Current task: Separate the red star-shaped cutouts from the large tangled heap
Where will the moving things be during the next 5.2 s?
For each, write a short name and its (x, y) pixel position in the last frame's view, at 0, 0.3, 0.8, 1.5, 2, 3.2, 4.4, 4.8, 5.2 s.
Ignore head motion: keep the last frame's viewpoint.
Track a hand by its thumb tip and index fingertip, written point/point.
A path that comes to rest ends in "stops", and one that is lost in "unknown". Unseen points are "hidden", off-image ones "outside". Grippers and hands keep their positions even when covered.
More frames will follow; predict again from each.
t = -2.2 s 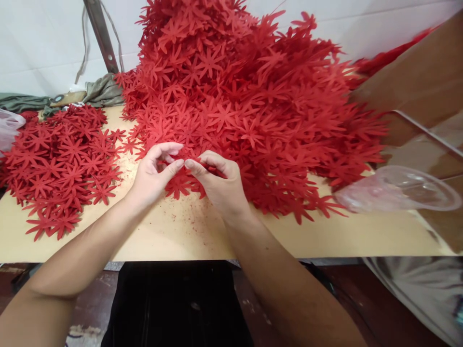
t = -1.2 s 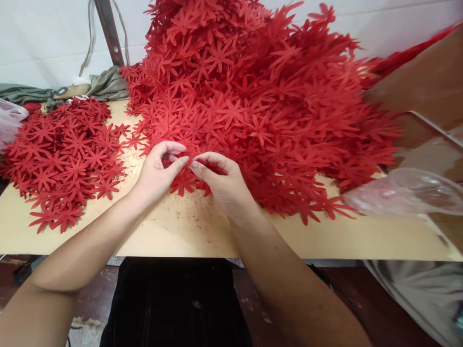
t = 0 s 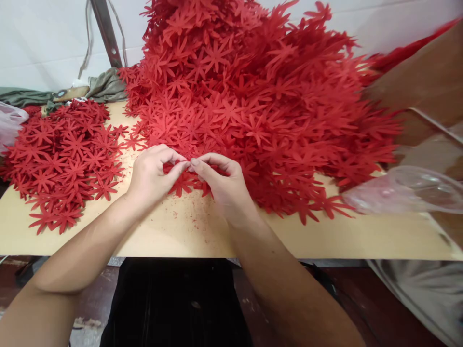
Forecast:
stack of red star-shaped cutouts: (190, 164) (188, 163) (206, 154) (202, 155) (188, 155) (185, 160) (191, 162) (192, 164) (187, 160)
red star-shaped cutout: hidden hidden (137, 138) (139, 185) stops
left hand: (186, 162)/(182, 169) (193, 166)/(185, 172) (149, 131)/(143, 138) (193, 162)/(192, 156) (181, 159)/(176, 143) (184, 157)/(186, 161) (190, 166)/(192, 171) (191, 162)/(191, 164) (188, 144)/(183, 156)
right hand: (188, 159)/(191, 170) (188, 161)/(191, 164) (210, 146)/(208, 155) (193, 157)/(194, 159) (190, 157)/(196, 172) (183, 164)/(190, 176) (189, 159)/(191, 172) (190, 163)/(197, 175) (189, 160)/(196, 172)

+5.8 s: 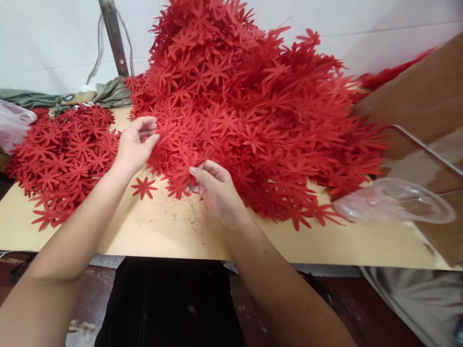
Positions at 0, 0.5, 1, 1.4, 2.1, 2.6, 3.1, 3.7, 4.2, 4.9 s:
left hand: (159, 131)/(153, 124) (201, 178)/(197, 167) (194, 165)/(192, 166) (193, 165)/(190, 166) (194, 162)/(193, 165) (144, 120)/(140, 132) (186, 161)/(193, 147) (203, 178)/(202, 163) (173, 145)/(167, 156) (193, 166)/(194, 158)
right hand: (187, 165)/(198, 177) (195, 160)/(200, 174) (195, 162)/(200, 174) (195, 164)/(201, 176) (197, 162)/(201, 175) (185, 176)/(190, 181) (192, 164)/(200, 165) (199, 155)/(202, 178) (184, 169)/(189, 174) (191, 161)/(200, 181)

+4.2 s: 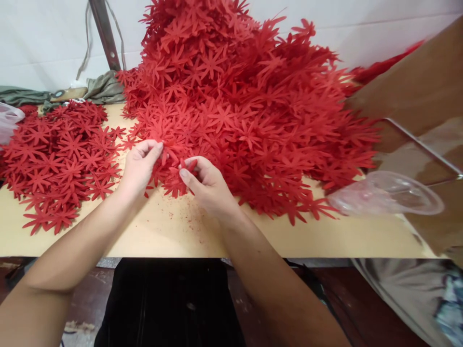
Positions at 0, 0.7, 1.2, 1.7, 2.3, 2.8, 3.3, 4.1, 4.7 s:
stack of red star-shaped cutouts: (177, 169) (191, 160) (188, 160) (181, 164) (181, 164) (185, 160) (191, 171) (183, 168) (183, 159)
left hand: (168, 143)/(162, 154) (189, 164)/(189, 155) (191, 165)/(191, 164) (151, 145)/(146, 138) (180, 156)/(175, 164) (173, 156)/(167, 141) (190, 177)/(193, 172) (173, 151)/(166, 153) (177, 149)/(173, 155)
right hand: (179, 168)/(185, 173) (187, 159)/(196, 179) (189, 157)/(190, 178) (181, 166)/(184, 175) (177, 169)/(182, 178) (188, 157)/(196, 180) (196, 155)/(192, 178) (177, 170)/(184, 173) (188, 160)/(193, 177)

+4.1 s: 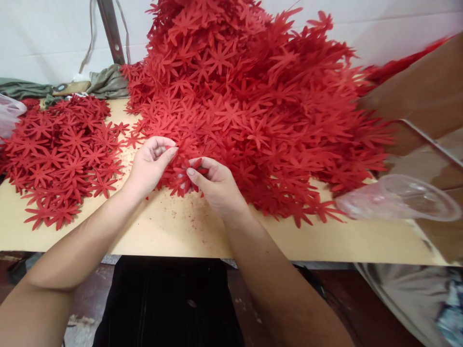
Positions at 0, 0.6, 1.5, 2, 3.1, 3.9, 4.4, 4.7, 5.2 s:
stack of red star-shaped cutouts: (188, 166) (188, 157) (187, 158) (202, 156) (184, 163) (186, 161) (191, 160) (191, 162) (197, 155)
left hand: (178, 149)/(171, 150) (182, 147)/(177, 153) (189, 152)/(180, 164) (178, 158)/(175, 151) (186, 153)/(175, 160) (174, 141)/(165, 161) (189, 158)/(178, 157) (189, 164)/(181, 169) (180, 158)/(178, 141)
right hand: (182, 168)/(188, 171) (194, 158)/(197, 176) (184, 165)/(188, 161) (200, 154)/(203, 161) (179, 171)/(185, 179) (185, 167)/(196, 181) (197, 159)/(198, 176) (195, 161)/(194, 175) (202, 153)/(205, 174)

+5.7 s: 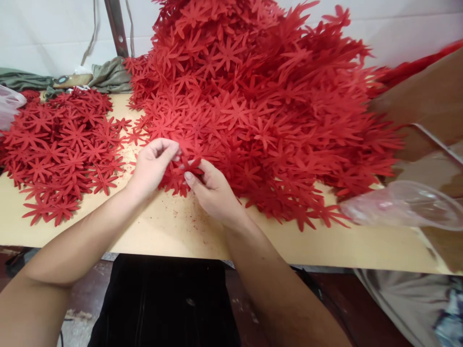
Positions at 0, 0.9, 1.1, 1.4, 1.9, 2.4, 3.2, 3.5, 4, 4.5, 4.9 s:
stack of red star-shaped cutouts: (188, 163) (187, 163) (190, 161) (193, 165) (195, 163) (200, 162) (194, 162) (193, 163) (195, 160) (200, 160) (199, 158)
left hand: (182, 143)/(175, 154) (176, 141)/(167, 148) (174, 143)/(170, 135) (202, 167)/(197, 165) (171, 143)/(164, 140) (201, 165)/(197, 163) (204, 171)/(199, 158) (198, 156)/(193, 162) (174, 149)/(170, 140) (176, 159)/(179, 144) (189, 156)/(182, 150)
right hand: (184, 166)/(187, 175) (180, 169)/(186, 179) (186, 164)/(198, 184) (197, 158)/(198, 182) (190, 165)/(195, 169) (198, 158)/(198, 175) (195, 158)/(203, 180) (187, 166)/(190, 173) (190, 163)/(194, 170) (195, 160)/(202, 167) (195, 160)/(202, 165)

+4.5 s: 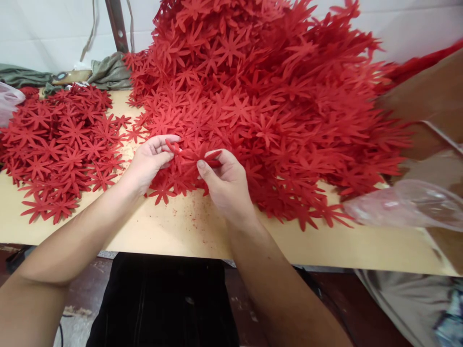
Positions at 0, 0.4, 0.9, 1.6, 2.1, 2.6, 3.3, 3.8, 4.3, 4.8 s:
left hand: (176, 156)/(179, 141) (189, 153)/(183, 147) (191, 154)/(185, 147) (195, 153)/(194, 158) (202, 159)/(193, 159) (191, 154)/(182, 162) (192, 160)/(182, 170) (193, 153)/(188, 159) (193, 150)/(187, 155) (186, 146)/(185, 146)
right hand: (195, 158)/(203, 164) (196, 158)/(202, 163) (193, 161)/(192, 157) (198, 157)/(199, 167) (197, 157)/(211, 179) (187, 165)/(191, 165) (186, 165)/(192, 167) (199, 157)/(202, 168) (199, 157)/(203, 175) (190, 162)/(193, 166)

